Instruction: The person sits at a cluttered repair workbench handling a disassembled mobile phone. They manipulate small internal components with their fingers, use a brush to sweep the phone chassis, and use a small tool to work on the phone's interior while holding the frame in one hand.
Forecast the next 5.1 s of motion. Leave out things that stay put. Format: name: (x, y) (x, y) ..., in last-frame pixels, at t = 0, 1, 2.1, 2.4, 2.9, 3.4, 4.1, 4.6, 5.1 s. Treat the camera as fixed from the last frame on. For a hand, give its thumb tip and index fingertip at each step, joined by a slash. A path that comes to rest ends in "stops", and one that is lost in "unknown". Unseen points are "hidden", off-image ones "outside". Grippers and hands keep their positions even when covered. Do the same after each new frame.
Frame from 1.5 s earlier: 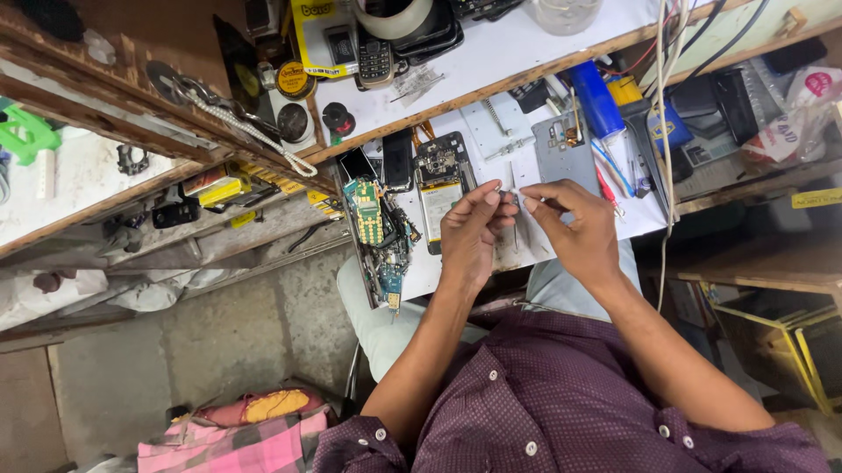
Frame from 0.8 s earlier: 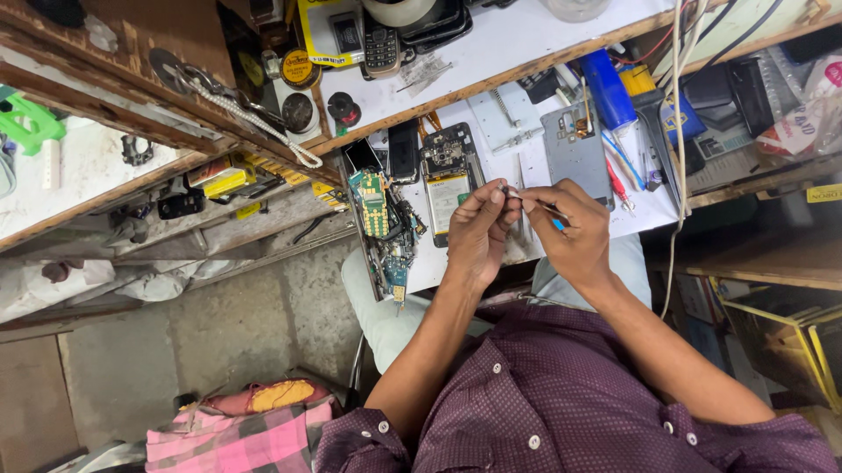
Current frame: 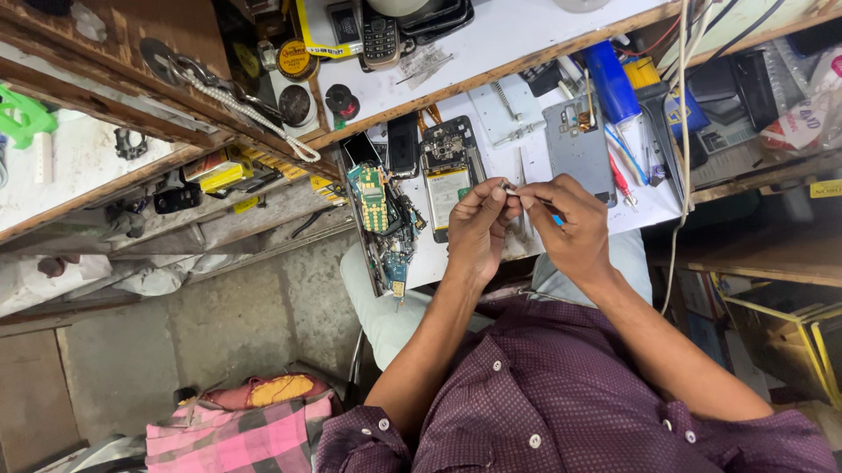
small phone camera module: (508, 187) (502, 182) (510, 192) (513, 192) (511, 196) (492, 185) stops
cotton swab: (539, 201) (539, 192) (535, 189) (536, 189) (536, 193) (523, 203) (521, 199) (522, 199) (521, 191)
left hand: (498, 191)/(503, 181) (492, 190)/(499, 181) (496, 193)/(507, 192) (498, 194)/(507, 194) (499, 195)/(508, 195) (469, 181)/(481, 184) (479, 183)/(491, 182) stops
right hand: (525, 197)/(521, 187) (527, 192)/(521, 184) (529, 193)/(524, 184) (530, 192)/(527, 184) (530, 194)/(525, 186) (511, 195)/(506, 181) stops

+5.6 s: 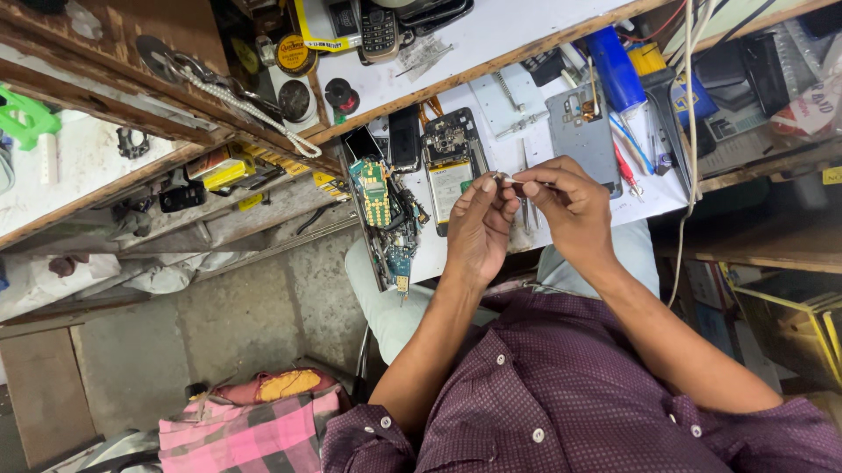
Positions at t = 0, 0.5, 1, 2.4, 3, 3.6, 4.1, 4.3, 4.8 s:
right hand: (526, 186)/(517, 175) (523, 190)/(515, 180) (525, 189)/(517, 181) (522, 183)/(515, 175) (522, 186)/(514, 179) (529, 182)/(521, 173) (531, 185)/(518, 175) (532, 181)/(523, 172) (546, 168)/(540, 160)

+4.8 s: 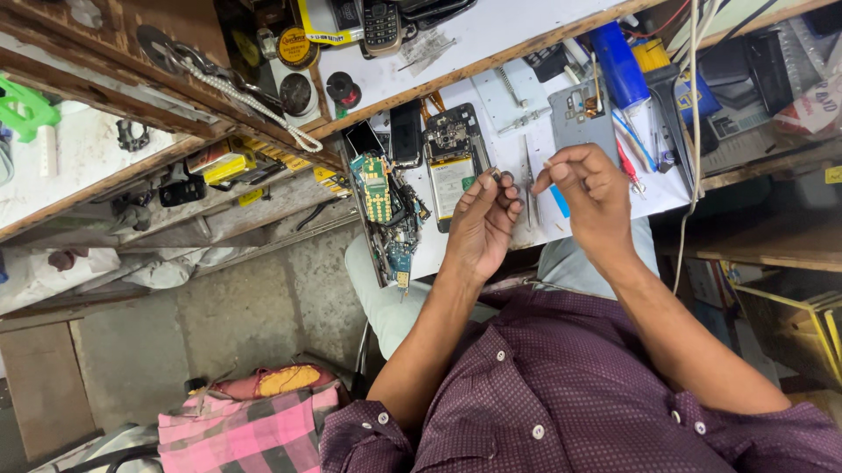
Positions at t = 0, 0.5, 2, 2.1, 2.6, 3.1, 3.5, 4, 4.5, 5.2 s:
small phone camera module: (496, 173) (497, 175) (515, 179) (515, 178) (512, 176) (512, 177) (511, 178) (471, 175) (485, 186) (479, 196)
cotton swab: (555, 176) (566, 167) (551, 179) (550, 179) (543, 176) (542, 174) (541, 179) (556, 147) (537, 161) (537, 161)
right hand: (552, 167)/(547, 159) (566, 161)/(571, 164) (544, 180)/(568, 172) (546, 181)/(566, 175) (544, 179)/(560, 174) (542, 178)/(557, 173) (540, 181)/(554, 175) (553, 165)/(560, 135) (490, 200)/(488, 177) (482, 199)/(484, 190)

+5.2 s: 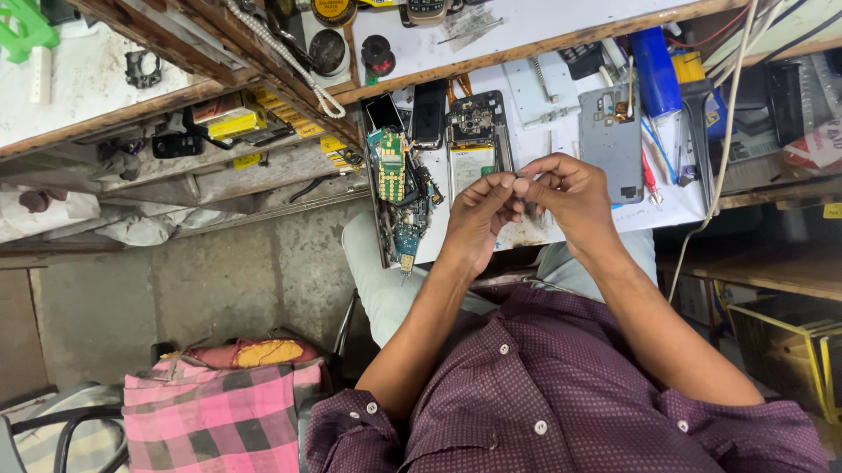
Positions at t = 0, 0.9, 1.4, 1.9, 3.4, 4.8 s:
small phone camera module: (516, 181) (509, 194) (519, 185) (568, 189) (554, 210) (555, 205)
opened phone with white battery: (476, 151) (478, 154) (481, 157) (538, 249) (549, 260) (550, 261)
left hand: (505, 181)/(518, 182) (471, 164)/(443, 149) (480, 170)/(466, 160) (534, 257)/(507, 181) (541, 272)/(527, 194) (539, 258)/(530, 201)
right hand: (520, 184)/(522, 175) (504, 201)/(506, 195) (534, 186)/(537, 179) (575, 193)/(580, 181) (559, 216)/(559, 199) (562, 210)/(557, 198)

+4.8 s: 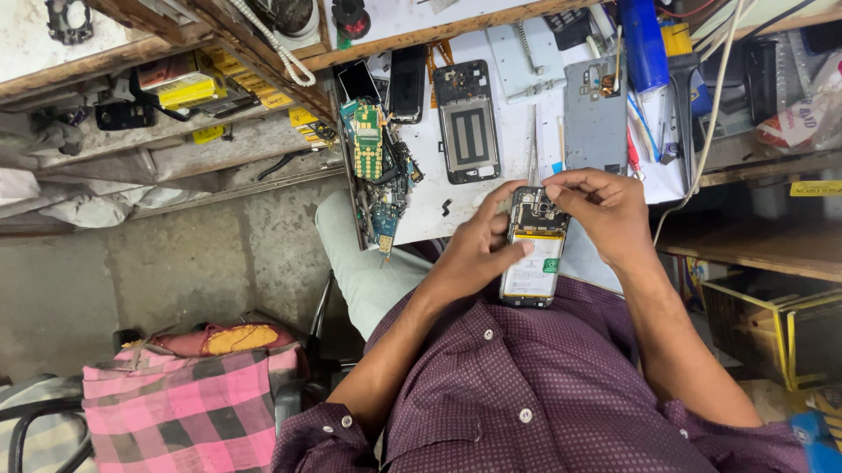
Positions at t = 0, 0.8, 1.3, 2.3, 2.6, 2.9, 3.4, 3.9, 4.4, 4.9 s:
opened phone with white battery: (534, 247) (536, 249) (533, 250) (526, 244) (526, 245) (528, 238) (520, 203) (510, 196) (511, 194) (503, 198)
left hand: (528, 245)/(520, 184) (532, 196)/(533, 192) (525, 200)/(524, 196) (518, 204)/(522, 198) (516, 202)/(522, 194) (520, 206)/(522, 195) (516, 204)/(517, 183) (508, 198)/(506, 179) (507, 196)/(506, 178) (485, 174)/(489, 170)
right hand: (552, 194)/(548, 181) (551, 194)/(542, 185) (548, 194)/(537, 187) (534, 216)/(525, 189) (534, 214)/(523, 188) (542, 202)/(533, 175) (562, 167)/(551, 138) (551, 177)/(542, 157) (545, 177)/(540, 158) (523, 200)/(525, 164)

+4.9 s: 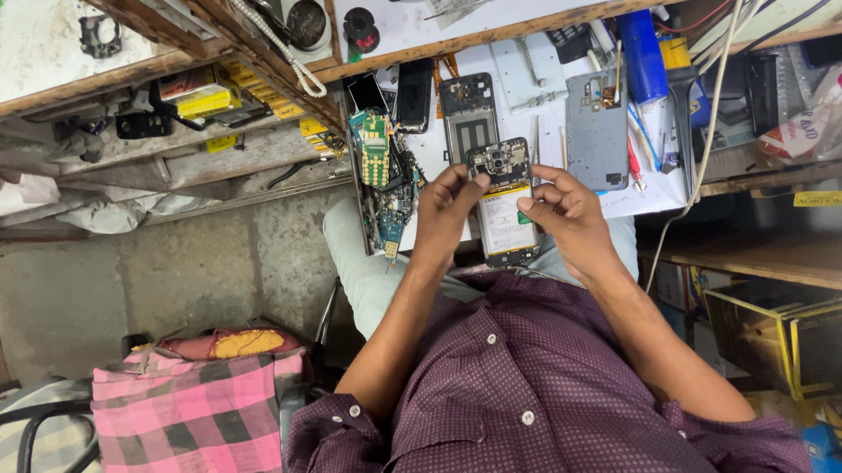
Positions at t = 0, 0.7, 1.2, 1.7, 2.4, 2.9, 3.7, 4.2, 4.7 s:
opened phone with white battery: (504, 202) (503, 207) (506, 197) (500, 179) (459, 162) (461, 165) (470, 175) (466, 175) (461, 173)
black brush with yellow bristles: (682, 99) (682, 99) (682, 99) (682, 99) (661, 49) (675, 64) (677, 87) (676, 109) (636, 116)
left hand: (487, 180)/(490, 176) (479, 163)/(485, 182) (503, 193)/(499, 173) (500, 185)/(495, 160) (459, 166)/(449, 140) (461, 169)/(450, 142) (470, 177)/(462, 149) (469, 178)/(462, 154) (462, 176)/(449, 148)
right hand: (523, 205)/(526, 170) (521, 207)/(523, 174) (523, 199)/(529, 168) (518, 184)/(526, 150) (627, 97)/(648, 54) (647, 101)/(657, 76) (665, 143)/(672, 107) (677, 152)/(687, 120) (654, 171)/(665, 151)

